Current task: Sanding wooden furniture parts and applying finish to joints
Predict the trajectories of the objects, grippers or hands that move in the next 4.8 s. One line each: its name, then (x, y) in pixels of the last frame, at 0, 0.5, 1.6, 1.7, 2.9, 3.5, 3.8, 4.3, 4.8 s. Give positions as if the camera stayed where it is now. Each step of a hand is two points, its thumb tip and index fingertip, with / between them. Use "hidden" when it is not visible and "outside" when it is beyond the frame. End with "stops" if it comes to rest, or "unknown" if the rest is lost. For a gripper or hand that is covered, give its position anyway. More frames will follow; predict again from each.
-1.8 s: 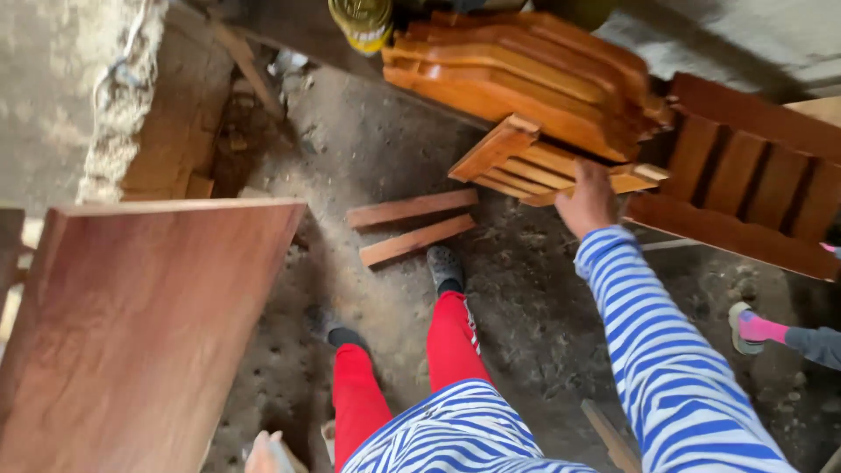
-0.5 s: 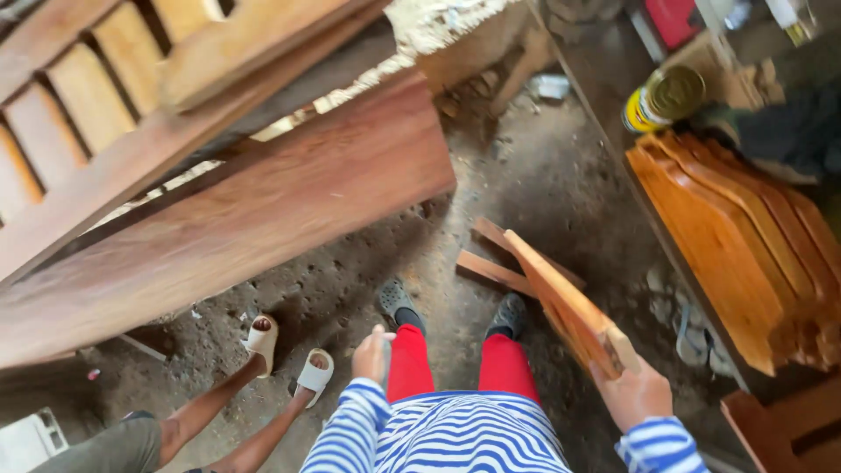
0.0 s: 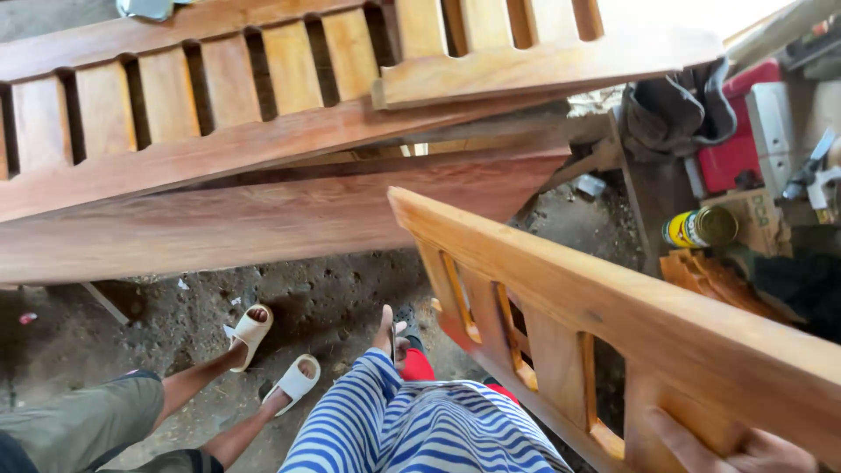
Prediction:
short slatted wooden panel: (554, 345) (474, 256) (247, 142) (243, 147) (211, 125) (181, 104) stops
gray sandpaper piece: (393, 342) (333, 338) (139, 295) (132, 294) (103, 268) (62, 246) (92, 179) (205, 157) (348, 69)
left hand: (392, 308)/(409, 326) (312, 279)/(346, 306) (87, 265)/(123, 274) (80, 260)/(115, 271) (57, 218)/(95, 231) (53, 188)/(64, 211) (72, 118)/(84, 131) (158, 115)/(181, 123) (165, 110)/(168, 105)

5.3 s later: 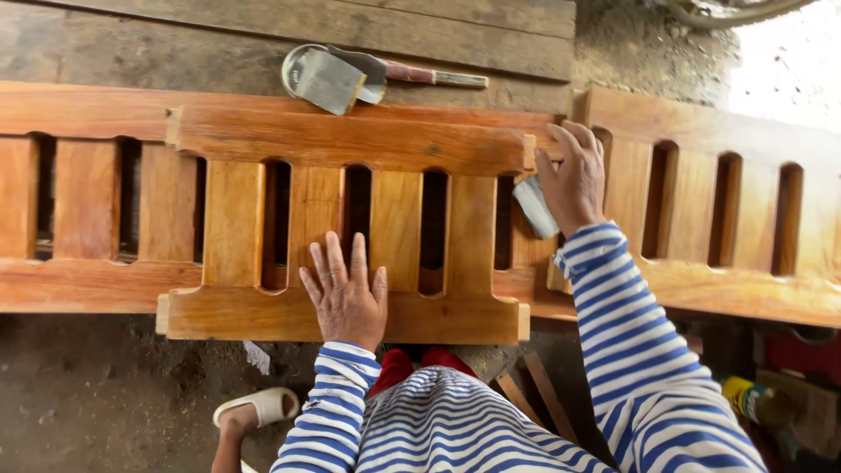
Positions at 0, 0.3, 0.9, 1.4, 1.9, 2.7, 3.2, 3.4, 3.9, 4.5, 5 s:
short slatted wooden panel: (352, 223) (352, 223) (352, 223) (352, 223) (352, 223) (354, 225) (354, 218) (351, 216) (327, 261) (254, 311) (282, 327)
sandpaper-wrapped wooden stick: (410, 74) (410, 74) (406, 51) (432, 195) (318, 314) (229, 394) (233, 369) (228, 359) (248, 349) (241, 338) (235, 339)
left hand: (382, 270)/(357, 235) (384, 266)/(358, 231) (381, 261)/(355, 230) (380, 267)/(361, 236) (335, 334)/(339, 308) (245, 406)/(248, 381) (241, 372)/(241, 349) (233, 360)/(234, 341) (240, 353)/(245, 347) (237, 338)/(242, 330) (236, 338)/(235, 327)
right hand: (536, 153)/(547, 127) (449, 90)/(446, 65) (451, 69)/(459, 69) (456, 227)/(449, 244) (429, 341)/(420, 339) (430, 189)/(425, 121) (441, 173)/(421, 119) (441, 176)/(435, 123) (475, 186)/(437, 123) (452, 218)/(430, 192) (441, 313)/(452, 237)

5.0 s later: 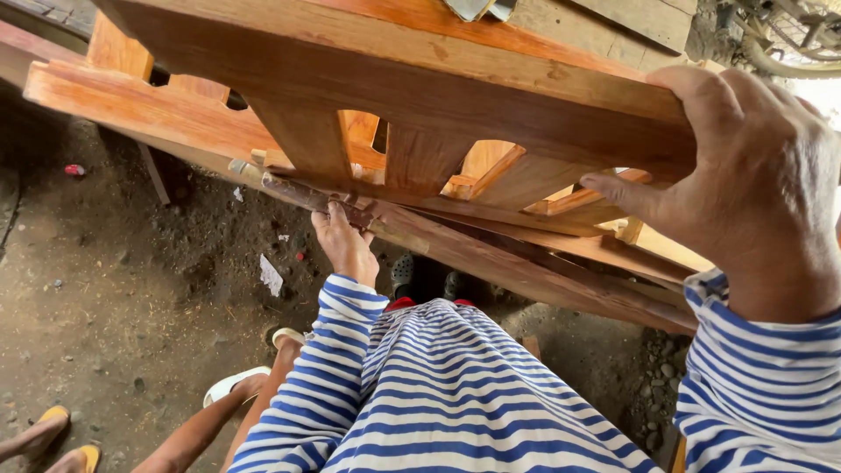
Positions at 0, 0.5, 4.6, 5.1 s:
short slatted wooden panel: (467, 145) (470, 171) hidden hidden
sandpaper-wrapped wooden stick: (328, 206) (378, 293) (474, 170) (465, 160)
left hand: (330, 205)/(322, 201) (383, 327)/(369, 296) (485, 217)/(478, 184) (474, 213)/(461, 177)
right hand: (603, 172)/(666, 81) (581, 180)/(674, 142) unknown

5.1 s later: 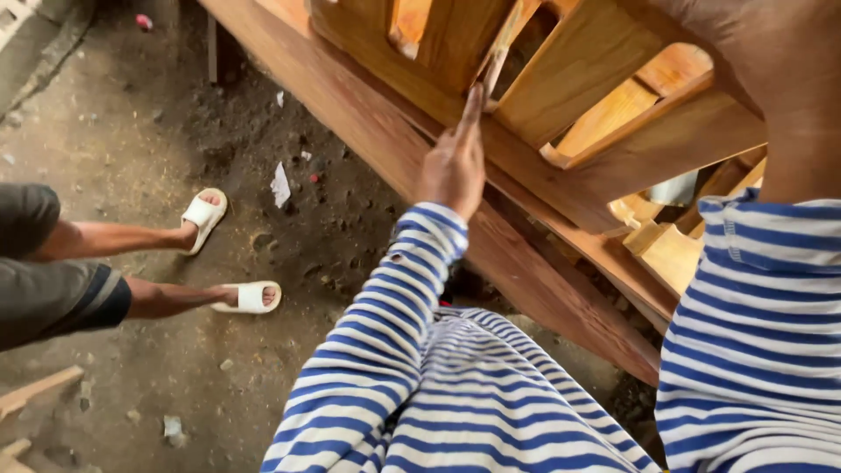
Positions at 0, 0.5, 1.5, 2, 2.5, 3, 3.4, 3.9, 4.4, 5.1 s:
short slatted wooden panel: hidden (544, 56) (580, 116) (573, 102) (595, 82) (601, 74) (589, 71) (585, 77) (598, 47) (585, 56)
sandpaper-wrapped wooden stick: (490, 72) (495, 79) (461, 133) (462, 141) (458, 135) (462, 125) (478, 117) (483, 87) (473, 103) (491, 77)
left hand: (479, 141)/(478, 88) (459, 138)/(479, 90) (448, 171)/(467, 124) (452, 178)/(464, 134) (441, 174)/(461, 123) (443, 161)/(468, 105) (478, 138)/(481, 103) (464, 124)/(493, 64) (446, 149)/(468, 100) (470, 140)/(480, 92)

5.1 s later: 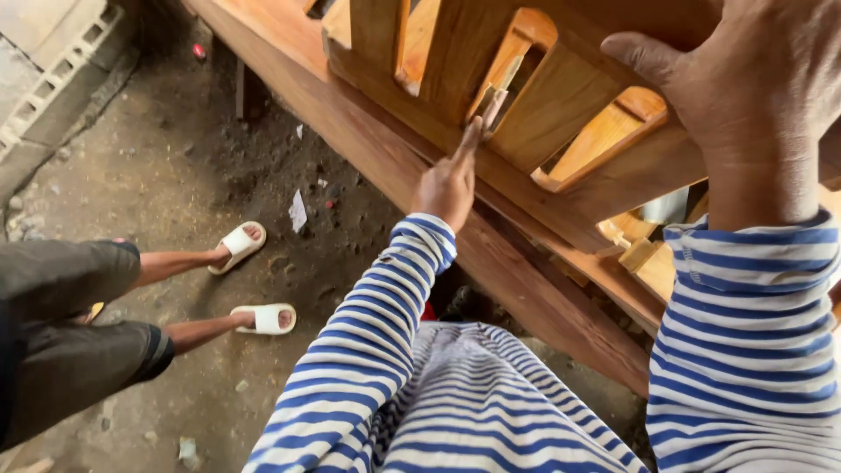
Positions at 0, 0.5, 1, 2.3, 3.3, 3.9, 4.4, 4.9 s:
short slatted wooden panel: (561, 92) (554, 98) (552, 112) (577, 116) (536, 96) (547, 131) (558, 118) (569, 104)
sandpaper-wrapped wooden stick: (486, 112) (492, 106) (477, 125) (469, 161) (475, 128) (454, 90) (466, 70) (440, 123)
left hand: (470, 167)/(476, 125) (464, 159)/(485, 113) (456, 161)/(481, 119) (459, 199)/(465, 156) (460, 170)/(472, 126) (420, 119)/(488, 75) (415, 92)/(489, 68) (420, 135)/(477, 123)

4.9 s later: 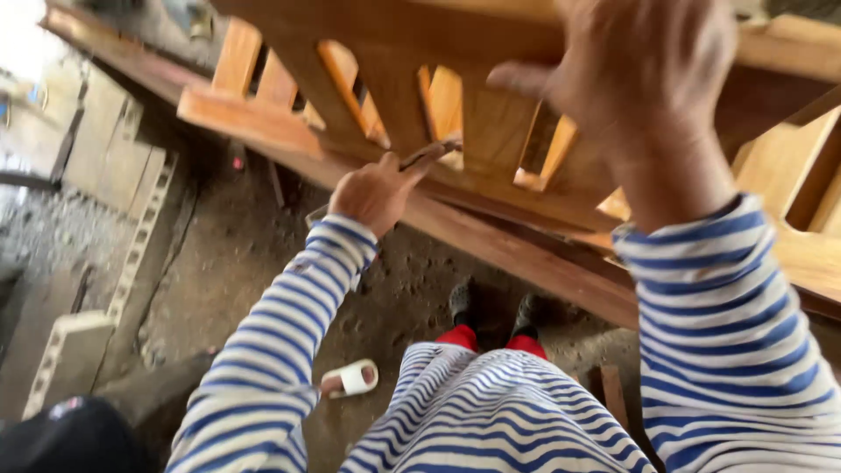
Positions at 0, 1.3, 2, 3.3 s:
short slatted wooden panel: (497, 112) (489, 137) (463, 125) (477, 129)
sandpaper-wrapped wooden stick: (410, 163) (444, 184) (434, 152) (446, 140)
left hand: (398, 179)/(441, 151) (444, 224)/(441, 188) (442, 176)/(441, 139) (427, 178)/(449, 134)
right hand: (496, 73)/(593, 0) (472, 125)/(563, 79) (476, 111)/(583, 88) (504, 93)/(595, 70)

